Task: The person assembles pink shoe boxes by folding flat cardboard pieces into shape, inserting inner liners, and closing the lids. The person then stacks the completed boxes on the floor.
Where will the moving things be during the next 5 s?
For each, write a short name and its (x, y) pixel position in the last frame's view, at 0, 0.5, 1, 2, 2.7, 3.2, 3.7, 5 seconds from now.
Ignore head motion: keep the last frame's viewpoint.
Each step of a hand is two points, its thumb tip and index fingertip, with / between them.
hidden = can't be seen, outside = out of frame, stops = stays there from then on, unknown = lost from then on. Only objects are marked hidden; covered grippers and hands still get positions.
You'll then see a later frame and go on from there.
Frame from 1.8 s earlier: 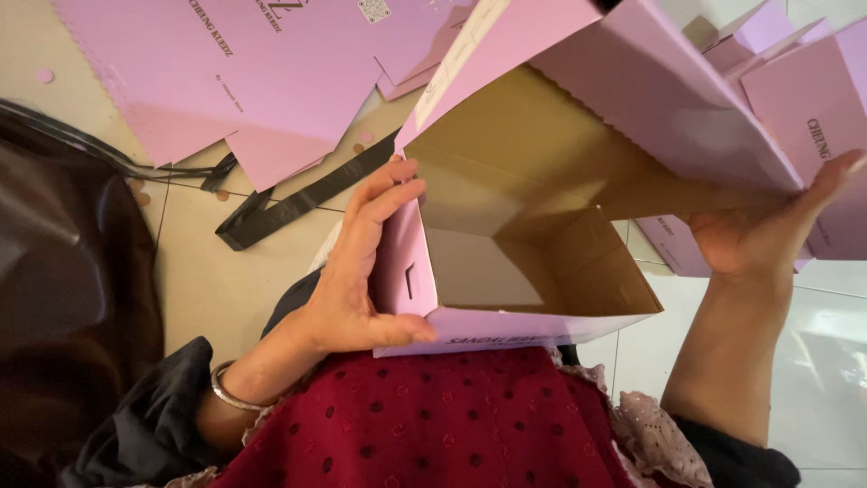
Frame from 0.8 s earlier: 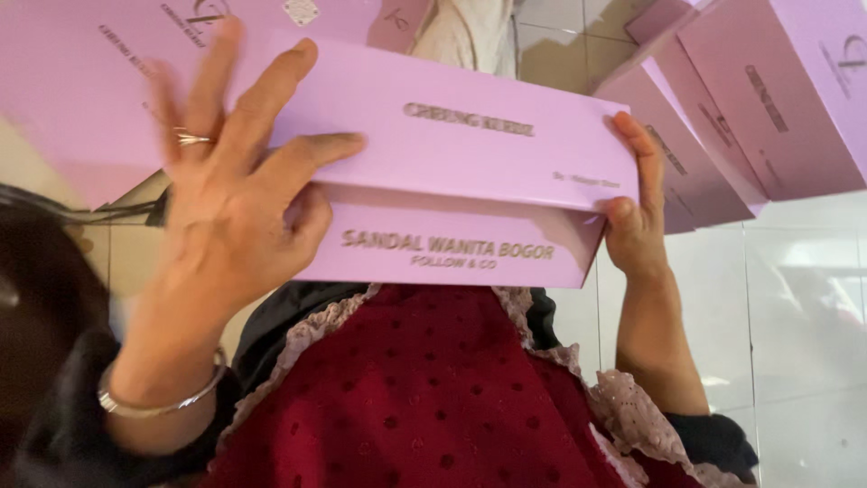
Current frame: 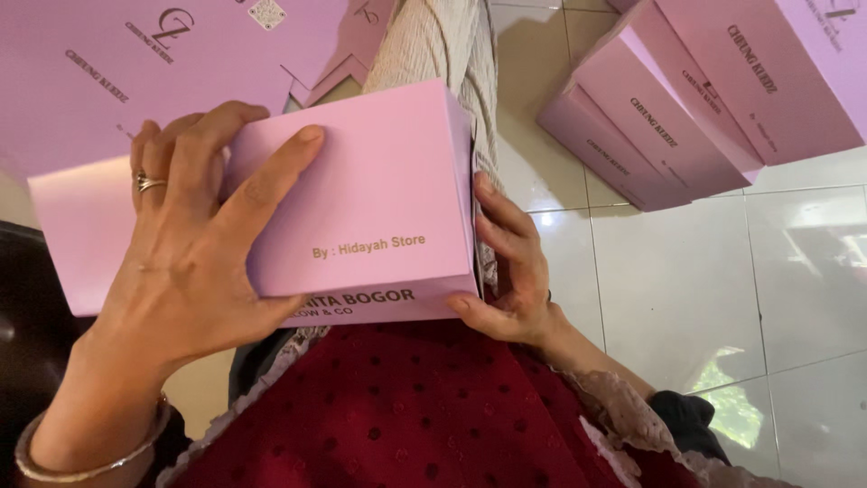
pink shoe box: (278, 210) (273, 196) (288, 179) (268, 182) (274, 190) (233, 198) (250, 167) (280, 154)
left hand: (305, 269)/(309, 144) (278, 266)/(255, 107) (257, 215)/(225, 42) (220, 112)/(204, 38) (333, 242)/(335, 88) (333, 256)/(355, 130) (291, 220)/(318, 62) (373, 225)/(406, 98)
right hand: (450, 297)/(479, 219) (446, 311)/(463, 248) (458, 301)/(460, 254) (465, 261)/(460, 147) (488, 249)/(451, 194) (454, 224)/(472, 195) (432, 292)/(456, 179) (479, 230)/(473, 160)

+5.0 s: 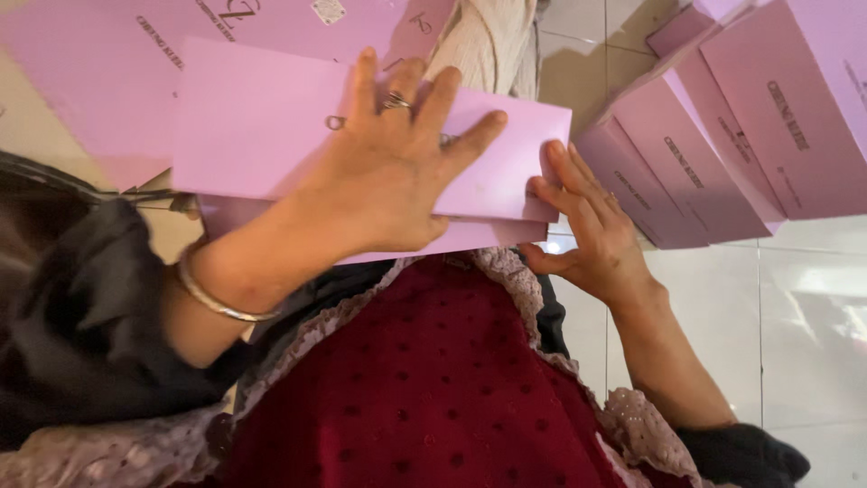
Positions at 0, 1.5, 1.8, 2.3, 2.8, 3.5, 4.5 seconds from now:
pink shoe box: (366, 152) (396, 114) (405, 99) (431, 182) (415, 260) (414, 262) (461, 195)
left hand: (440, 226)/(493, 117) (323, 169)/(282, 139) (296, 96)/(257, 79) (311, 211)/(246, 154) (309, 335)/(302, 147) (277, 428)/(269, 174) (474, 298)/(503, 97)
right hand: (527, 243)/(539, 179) (504, 258)/(564, 106) (494, 247)/(520, 108) (553, 300)/(518, 142) (522, 352)/(494, 259) (524, 333)/(531, 232) (512, 302)/(538, 146)

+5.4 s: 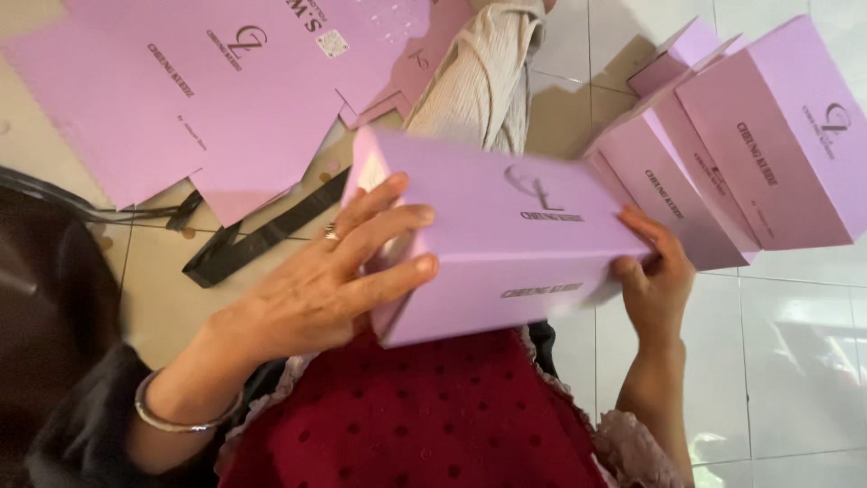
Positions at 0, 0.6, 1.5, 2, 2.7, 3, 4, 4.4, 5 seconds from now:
pink shoe box: (494, 237) (461, 207) (494, 226) (703, 237) (673, 280) (684, 276) (643, 271) stops
flat pink and brown cardboard box blank: (224, 81) (224, 81) (224, 81) (224, 81) (224, 81) (224, 81) (224, 81) (224, 81) (274, 51)
left hand: (400, 285)/(431, 261) (340, 287)/(335, 220) (342, 305)/(311, 197) (423, 309)/(408, 212) (421, 295)/(421, 227) (419, 294)/(420, 227) (395, 229)/(384, 177) (300, 190)/(262, 130) (297, 173)/(287, 143)
right hand: (611, 257)/(626, 219) (528, 286)/(550, 270) (585, 309)/(539, 267) (707, 353)/(666, 313) (585, 316)/(642, 298) (585, 302)/(639, 281) (822, 271)/(785, 269) (698, 322)/(706, 311) (659, 299)/(666, 286)

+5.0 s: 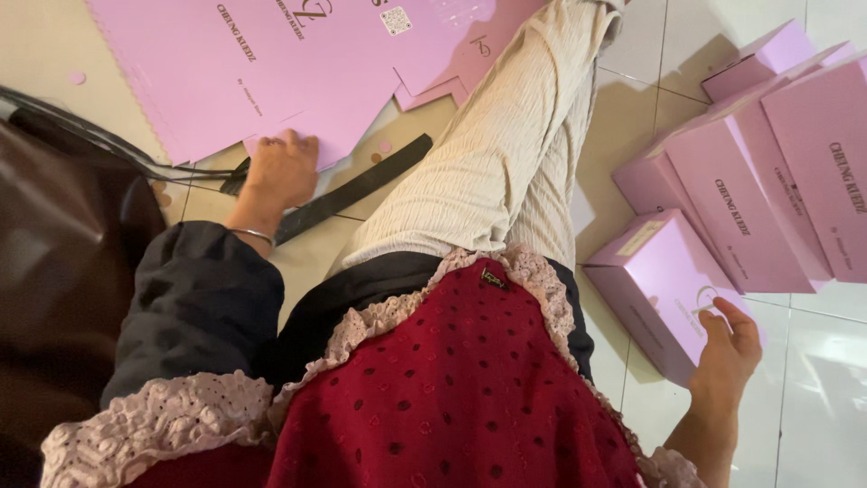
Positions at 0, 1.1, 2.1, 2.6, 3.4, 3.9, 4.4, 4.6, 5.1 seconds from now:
flat pink and brown cardboard box blank: (291, 57) (293, 28) (267, 42) (248, 53) (449, 104) (470, 131) (377, 101) (405, 102) (392, 103)
left hand: (321, 172)/(310, 139) (334, 100)/(333, 101) (365, 39)/(364, 24) (425, 128)/(430, 95) (479, 189)/(501, 132) (491, 244)/(530, 188) (427, 230)/(449, 207) (458, 206)/(457, 181) (457, 180)/(438, 103)
right hand: (706, 315)/(716, 301) (566, 303)/(570, 277) (572, 297)/(577, 273) (569, 256)/(571, 224) (620, 210)/(614, 208) (524, 248)/(502, 243) (510, 318)/(529, 246) (477, 323)/(511, 217) (469, 195)/(491, 201)

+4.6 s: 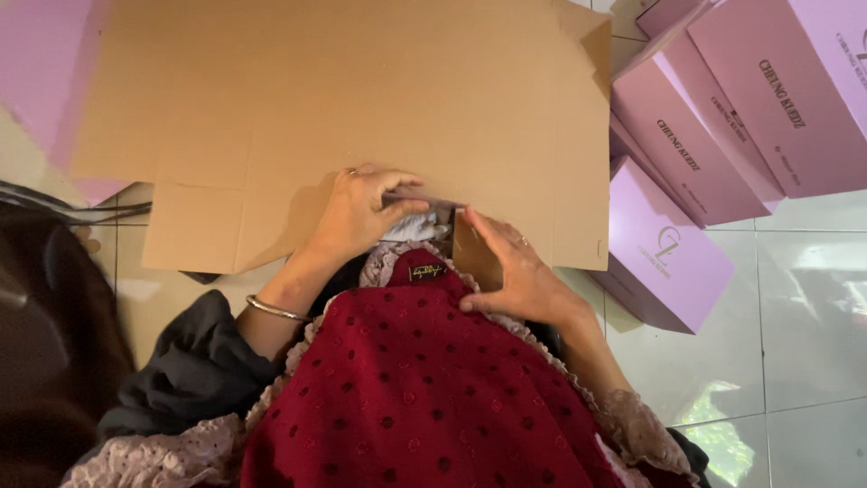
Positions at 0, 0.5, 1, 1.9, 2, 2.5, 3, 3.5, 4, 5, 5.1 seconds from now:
flat pink and brown cardboard box blank: (359, 115) (347, 117) (342, 104) (343, 117) (336, 114) (351, 108) (350, 110) (340, 103) (317, 102) (324, 109) (325, 111)
left hand: (425, 207)/(420, 185) (420, 182)/(388, 118) (392, 182)/(384, 140) (163, 246)/(204, 203) (188, 247)/(205, 208) (254, 201)/(242, 200) (265, 192)/(151, 139) (257, 201)/(162, 171) (420, 189)/(429, 180) (369, 201)/(375, 187) (368, 202)/(372, 188)
right hand: (460, 307)/(474, 207) (435, 192)/(456, 194) (436, 191)/(470, 175) (468, 182)/(490, 157) (471, 181)/(491, 153) (439, 248)/(424, 197) (396, 200)/(425, 166) (389, 197)/(423, 183) (356, 159)/(374, 148) (467, 205)/(483, 181) (462, 208)/(475, 184)

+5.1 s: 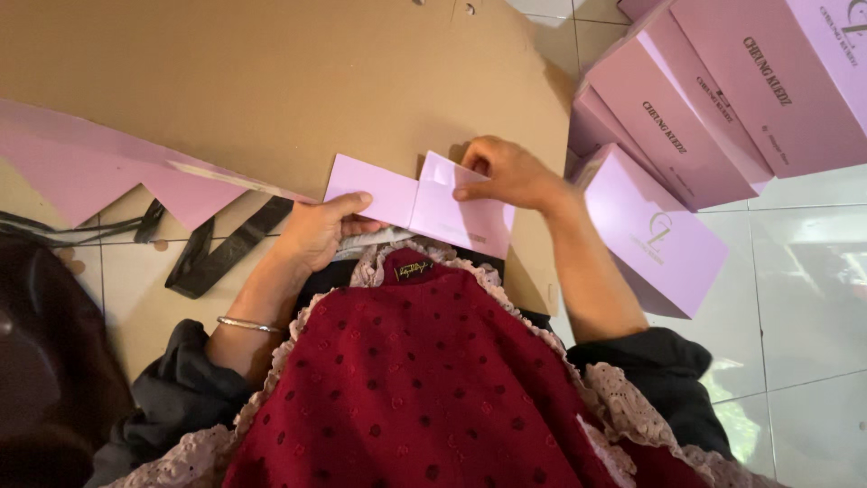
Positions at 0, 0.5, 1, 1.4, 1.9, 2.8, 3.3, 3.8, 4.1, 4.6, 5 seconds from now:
flat pink and brown cardboard box blank: (318, 108) (360, 73) (424, 91) (418, 163) (487, 148) (495, 130) (553, 102) (568, 96) (536, 98) (498, 53) (492, 60)
left hand: (366, 195)/(369, 181) (311, 130)/(315, 121) outside (302, 119)/(318, 105) (345, 130)/(353, 80) (397, 129)/(384, 81) (412, 107)/(388, 20) (404, 112)/(328, 11) (406, 96)/outside (320, 54)/(321, 1) (204, 176)/(221, 177)
right hand: (458, 197)/(470, 172) (536, 121)/(528, 69) (641, 30)/(626, 33) (578, 220)/(581, 193) (649, 225)/(687, 172) (622, 146)/(604, 138) (718, 93)/(706, 64) (758, 92)/(761, 48) (674, 102)/(672, 59) (591, 10)/outside (559, 31)/(554, 8)

